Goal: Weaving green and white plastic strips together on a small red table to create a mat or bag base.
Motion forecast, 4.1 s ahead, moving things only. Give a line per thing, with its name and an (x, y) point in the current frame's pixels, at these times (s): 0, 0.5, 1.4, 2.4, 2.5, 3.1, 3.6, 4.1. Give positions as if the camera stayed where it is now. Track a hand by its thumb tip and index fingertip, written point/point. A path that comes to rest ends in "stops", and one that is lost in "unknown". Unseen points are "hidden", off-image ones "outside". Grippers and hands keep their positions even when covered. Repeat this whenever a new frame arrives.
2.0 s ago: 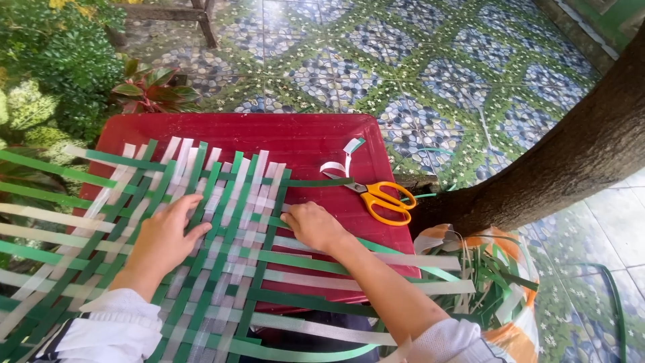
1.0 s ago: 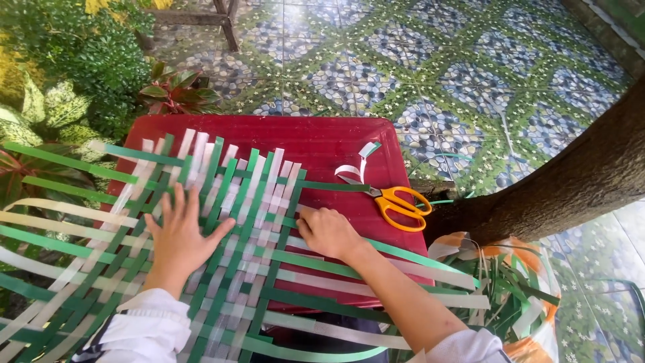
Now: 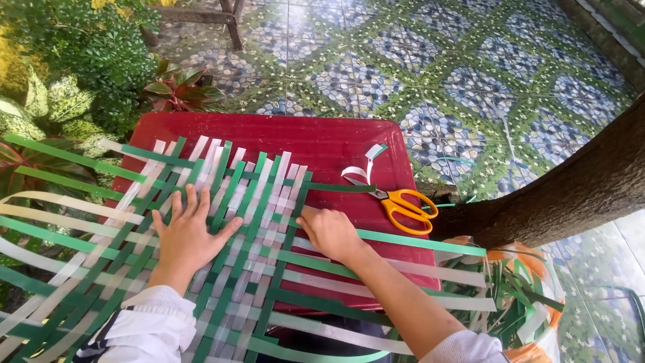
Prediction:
green and white woven strip mat: (207, 257) (209, 252) (214, 243) (220, 241) stops
left hand: (241, 219)/(206, 193) (243, 218)/(205, 188) (138, 174)/(123, 182) (147, 163)/(145, 188) (148, 163)/(143, 186) (149, 164)/(145, 187) (148, 163)/(145, 188) (226, 187)/(223, 186)
right hand: (299, 222)/(309, 232) (298, 219)/(309, 229) (307, 223)/(321, 230) (312, 222)/(323, 232) (313, 222)/(324, 232) (313, 221)/(325, 231) (313, 224)/(326, 233) (313, 228)/(327, 235)

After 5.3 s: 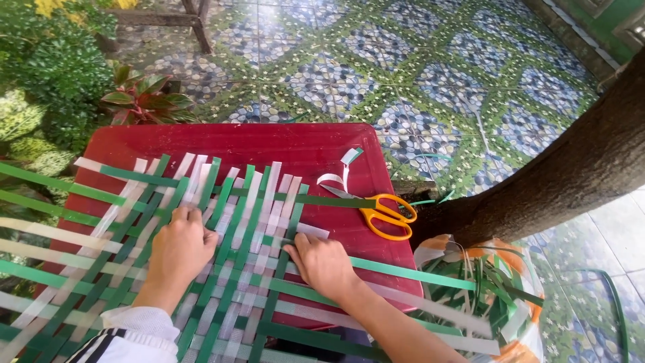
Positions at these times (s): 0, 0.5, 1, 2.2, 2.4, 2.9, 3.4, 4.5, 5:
green and white woven strip mat: (192, 264) (188, 267) (182, 271) (175, 271) (170, 271) (165, 272) (171, 272) (190, 265) (186, 271)
right hand: (286, 250)/(301, 254) (286, 251)/(302, 258) (285, 247)/(300, 259) (226, 232)/(227, 226) (211, 236)/(217, 226) (214, 237)/(223, 234) (221, 240)/(223, 226) (319, 265)/(321, 255) (318, 267)/(319, 254)

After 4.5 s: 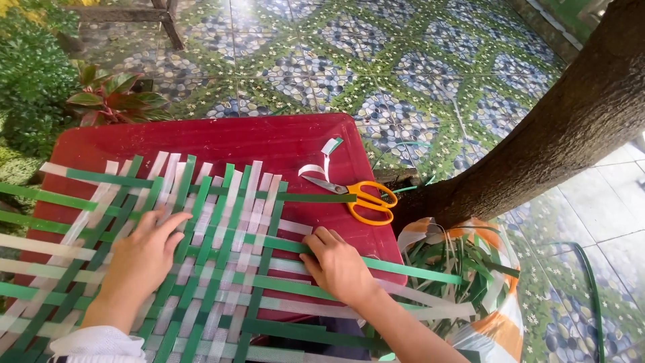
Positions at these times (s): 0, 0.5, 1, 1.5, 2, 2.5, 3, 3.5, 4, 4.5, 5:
green and white woven strip mat: (169, 262) (167, 269) (168, 268) (137, 258) (150, 255) (152, 249) (157, 246) stops
orange-handled scissors: (359, 197) (359, 197) (359, 197) (359, 197) (359, 197) (359, 197) (355, 198) (465, 236) (417, 308) (424, 276) (424, 273)
left hand: (176, 237)/(187, 215) (175, 231)/(188, 222) (180, 231)/(187, 220) (226, 228)/(227, 205) (275, 267)/(265, 213) (273, 259)/(254, 212) (341, 268)/(337, 224) (368, 254)/(379, 232) (371, 258)/(384, 240) stops
right hand: (303, 255)/(305, 246) (302, 257)/(302, 244) (301, 251)/(303, 245) (275, 247)/(278, 237) (350, 281)/(356, 246) (367, 278)/(364, 247) (362, 207)/(368, 188) (460, 237)/(446, 241) (429, 327)/(405, 333) (425, 276)/(402, 276) (407, 285)/(413, 300)

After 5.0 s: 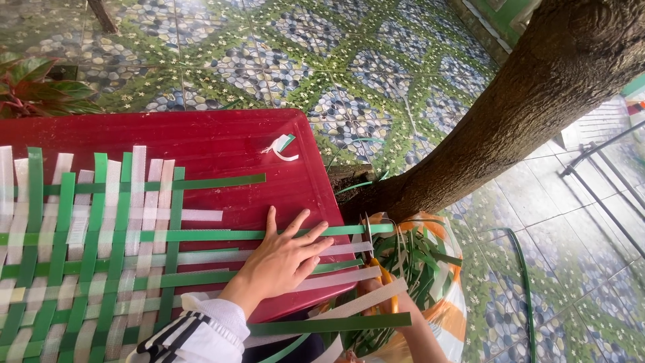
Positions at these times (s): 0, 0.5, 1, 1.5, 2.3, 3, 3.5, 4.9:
green and white woven strip mat: (81, 260) (81, 260) (81, 260) (81, 260) (81, 260) (81, 260) (81, 260) (39, 252)
orange-handled scissors: (375, 268) (375, 268) (378, 262) (376, 266) (380, 260) (328, 166) (280, 177) (277, 178)
left hand: (320, 257)/(335, 242) (319, 256)/(333, 242) (318, 257)/(333, 244) (317, 256)/(331, 244) (315, 257)/(331, 243) (311, 259)/(330, 245) (311, 258)/(329, 245) (149, 261)/(93, 221)
right hand: (359, 282)/(364, 296) (359, 270)/(365, 292) (365, 273)/(365, 277) (359, 268)/(359, 281) (370, 267)/(361, 258) (327, 171)/(340, 173) (282, 189)/(292, 175) (389, 279)/(373, 276)

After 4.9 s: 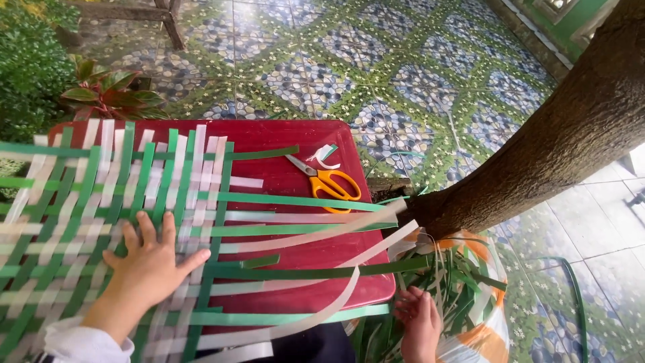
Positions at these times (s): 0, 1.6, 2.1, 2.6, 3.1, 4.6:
green and white woven strip mat: (126, 232) (114, 196) (99, 192) (95, 192) (113, 187) (124, 181)
left hand: (209, 250)/(167, 211) (168, 234)/(172, 180) (185, 231)/(179, 188) (54, 289)/(9, 263) (84, 299)/(46, 252) (67, 211)/(33, 208)

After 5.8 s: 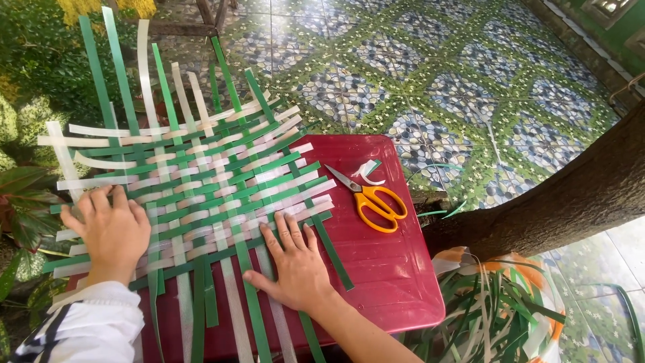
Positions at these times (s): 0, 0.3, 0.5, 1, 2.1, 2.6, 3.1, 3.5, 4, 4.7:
left hand: (130, 203)/(121, 192) (161, 240)/(141, 214) (161, 260)/(146, 228) (179, 265)/(155, 218) (203, 269)/(187, 279) (239, 281)/(203, 300) (237, 278)/(216, 307) (235, 264)/(211, 282) (257, 281)/(254, 273) (268, 269)/(251, 278)
right hand: (243, 273)/(263, 223) (253, 264)/(263, 223) (253, 271)/(265, 222) (257, 267)/(270, 219) (264, 261)/(270, 221) (266, 260)/(272, 221) (267, 260)/(272, 221) (266, 261)/(273, 221) (268, 261)/(272, 222) (274, 257)/(263, 228)

